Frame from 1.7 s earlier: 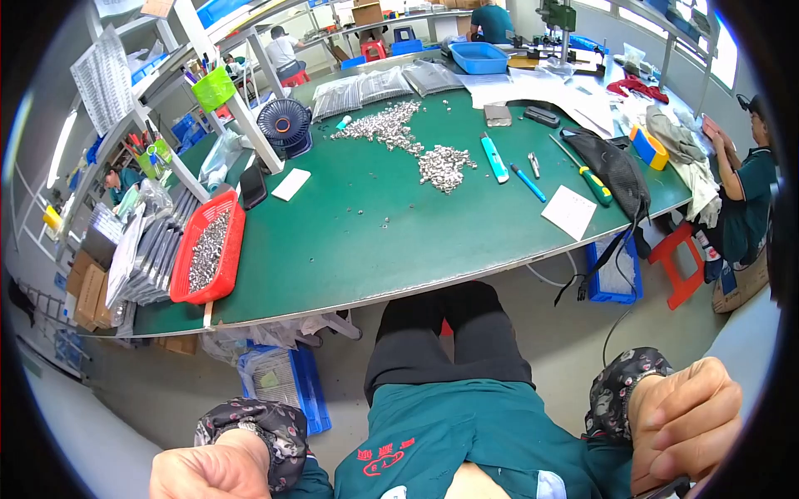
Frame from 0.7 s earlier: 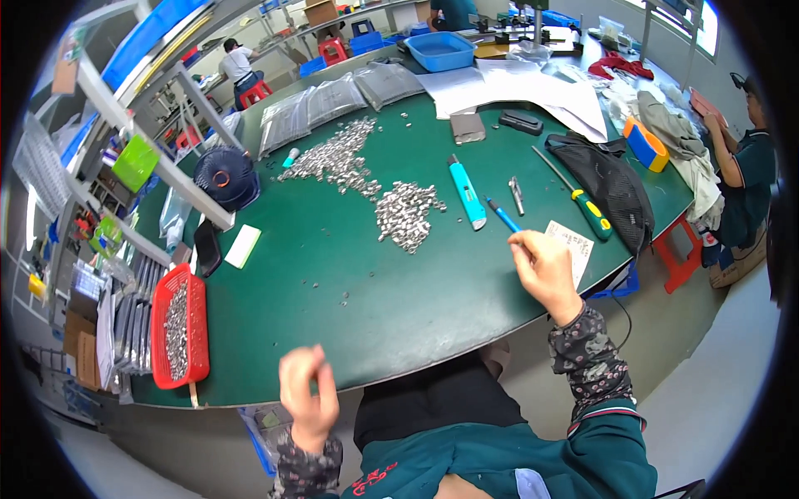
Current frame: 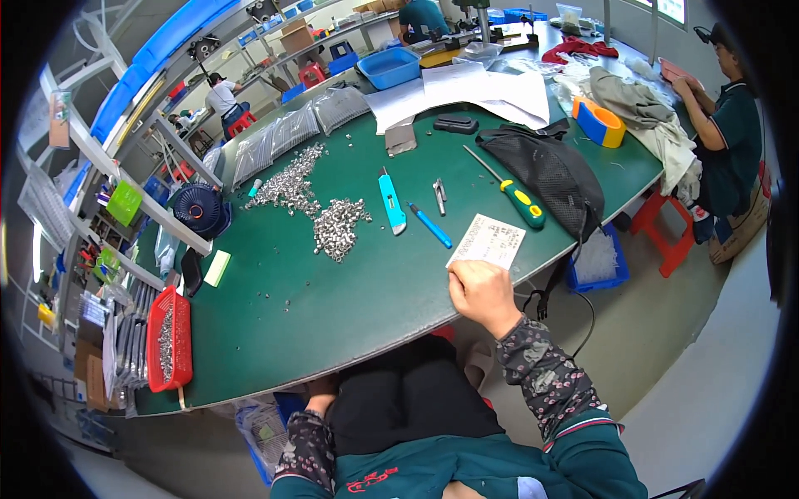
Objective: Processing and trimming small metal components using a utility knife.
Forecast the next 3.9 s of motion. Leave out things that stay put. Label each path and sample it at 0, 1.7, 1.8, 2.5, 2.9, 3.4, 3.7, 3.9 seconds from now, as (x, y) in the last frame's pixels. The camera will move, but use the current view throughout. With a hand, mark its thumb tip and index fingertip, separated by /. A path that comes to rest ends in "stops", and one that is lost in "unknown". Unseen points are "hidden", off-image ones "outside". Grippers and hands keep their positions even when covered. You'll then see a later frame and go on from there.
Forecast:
teal utility knife: (392, 202) (392, 202) (392, 202) (384, 183) (351, 191) (359, 187) (355, 186) (365, 178)
left hand: (337, 383)/(333, 379) (312, 362)/(310, 348) (307, 351)/(305, 334) (321, 299)/(310, 259) (341, 278)/(343, 271) (347, 274)/(343, 268) (338, 276)/(336, 268) (327, 268)/(325, 261)
right hand: (454, 276)/(456, 274) (399, 214)/(401, 194) (398, 210)/(401, 188) (398, 202)/(397, 180) (366, 218)/(367, 188) (369, 213)/(374, 188) (365, 213)/(369, 188) (374, 209)/(379, 181)

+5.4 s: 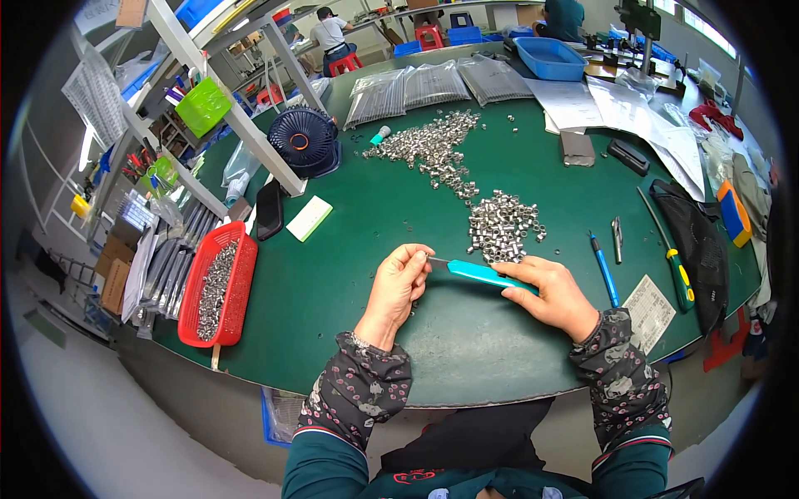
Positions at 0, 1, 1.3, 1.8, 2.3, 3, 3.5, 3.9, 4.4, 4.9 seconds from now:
teal utility knife: (483, 274) (480, 273) (488, 255) (486, 260) (477, 273) (481, 260) (475, 275) (482, 261) (478, 272) (507, 230)
left hand: (422, 252)/(430, 253) (415, 247)/(428, 264) (411, 246)/(424, 262) (409, 246)/(418, 242) (414, 251)/(420, 247) (408, 247)/(421, 251) (415, 250)/(428, 251) (408, 249)/(424, 253) (411, 249)/(420, 250) (406, 244)/(416, 251)
right hand: (505, 295)/(498, 268) (512, 293)/(501, 263) (517, 284)/(509, 250) (517, 285)/(509, 254) (511, 294)/(501, 267) (516, 289)/(507, 255) (510, 296)/(501, 268) (516, 287)/(509, 256) (512, 294)/(504, 265) (532, 264)/(532, 229)

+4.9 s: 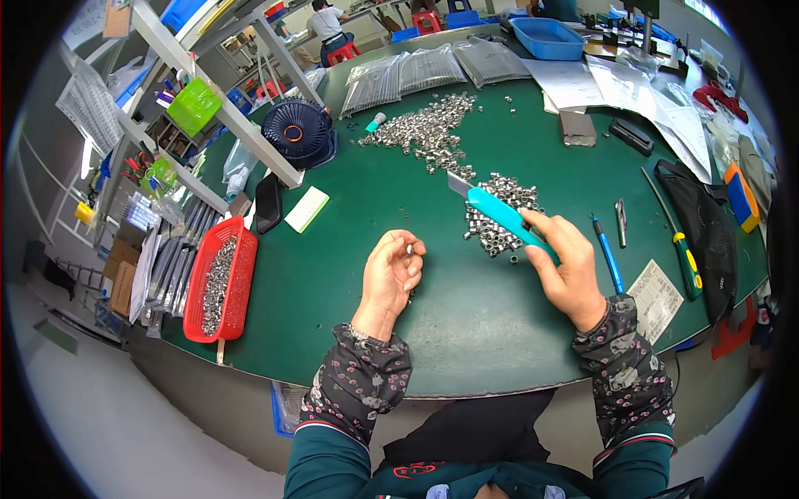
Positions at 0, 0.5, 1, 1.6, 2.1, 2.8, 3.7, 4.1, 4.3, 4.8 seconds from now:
teal utility knife: (501, 215) (495, 219) (484, 241) (474, 262) (479, 246) (473, 262) stops
left hand: (400, 232)/(410, 239) (460, 241)/(450, 233) (410, 242)/(409, 239) (412, 243)/(420, 237) (409, 240)/(421, 235) (408, 240)/(412, 240) (411, 240)/(423, 239) (413, 242)/(425, 241) (413, 241)/(426, 243) (414, 240)/(427, 249)
right hand: (529, 250)/(527, 213) (527, 250)/(524, 216) (517, 266)/(510, 236) (509, 282)/(498, 255) (515, 270)/(506, 240) (509, 283)/(500, 253) (512, 281)/(500, 252) stops

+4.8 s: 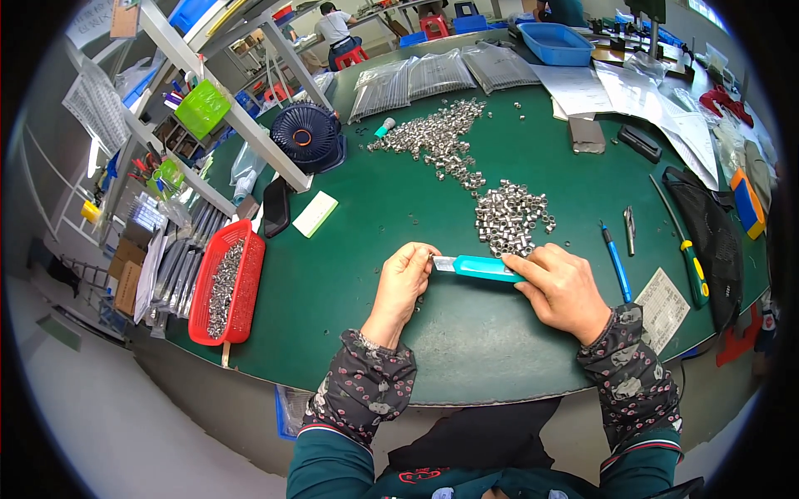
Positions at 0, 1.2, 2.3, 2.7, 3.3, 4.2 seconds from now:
teal utility knife: (484, 268) (487, 257) (486, 265) (487, 262) (501, 263) (529, 210)
left hand: (424, 246)/(437, 255) (420, 246)/(432, 265) (429, 254)/(431, 243) (428, 252)/(434, 245) (392, 239)/(402, 242) (525, 273)/(519, 265)
right hand: (523, 285)/(510, 260) (530, 280)/(516, 251) (523, 284)/(512, 262) (526, 282)/(514, 254) (539, 269)/(521, 246) (564, 241)/(558, 211)

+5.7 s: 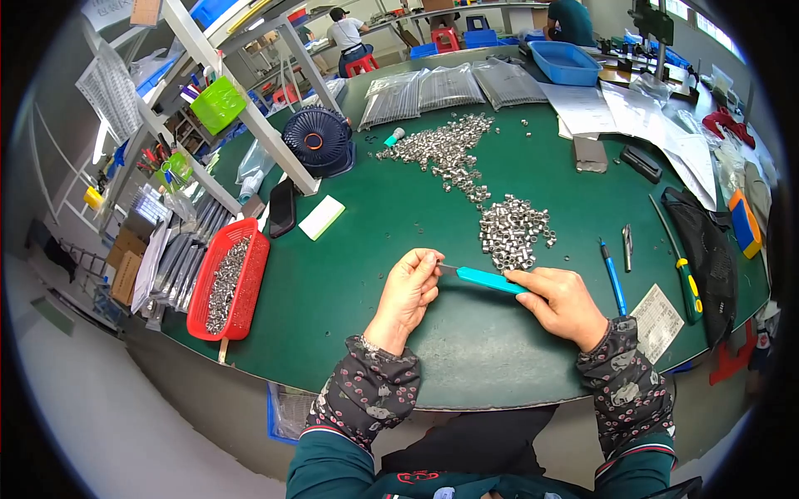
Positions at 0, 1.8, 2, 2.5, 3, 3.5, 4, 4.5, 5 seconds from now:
teal utility knife: (488, 281) (495, 263) (494, 273) (495, 270) (495, 269) (492, 276) (490, 275) (488, 280) (495, 265)
small metal sleeve: (438, 262) (419, 260) (421, 256) (422, 255) (432, 258) (436, 256) (439, 257) (436, 259) (432, 256)
left hand: (430, 253)/(438, 257) (408, 242)/(423, 264) (406, 243)/(425, 255) (411, 247)/(428, 247) (422, 251)/(432, 249) (429, 252)/(435, 249) (433, 255)/(439, 254) (428, 254)/(437, 252) (423, 250)/(433, 253)
right hand: (520, 298)/(511, 275) (532, 288)/(525, 261) (530, 293)/(523, 267) (528, 291)/(526, 264) (527, 293)/(524, 264) (523, 294)/(518, 274) (521, 297)/(517, 270) (520, 299)/(516, 274) (527, 290)/(525, 262)

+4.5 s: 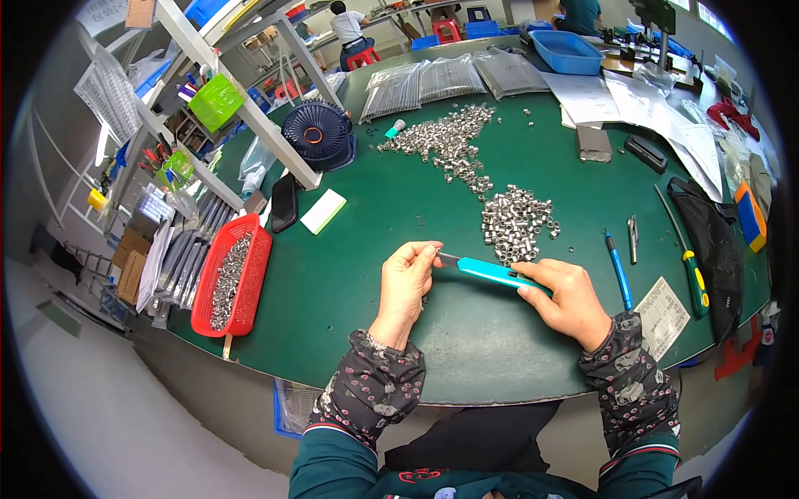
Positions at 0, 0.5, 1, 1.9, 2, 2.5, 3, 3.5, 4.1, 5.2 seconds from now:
teal utility knife: (489, 273) (496, 257) (495, 261) (493, 257) (500, 249) (489, 268) (490, 272) (489, 272) (511, 231) (497, 260)
right hand: (522, 292)/(518, 267) (529, 283)/(526, 254) (526, 284)/(524, 258) (526, 284)/(524, 254) (533, 278)/(532, 247) (523, 288)/(518, 261) (523, 294)/(519, 264) (521, 294)/(516, 266) (540, 263)/(545, 229) (528, 283)/(523, 256)

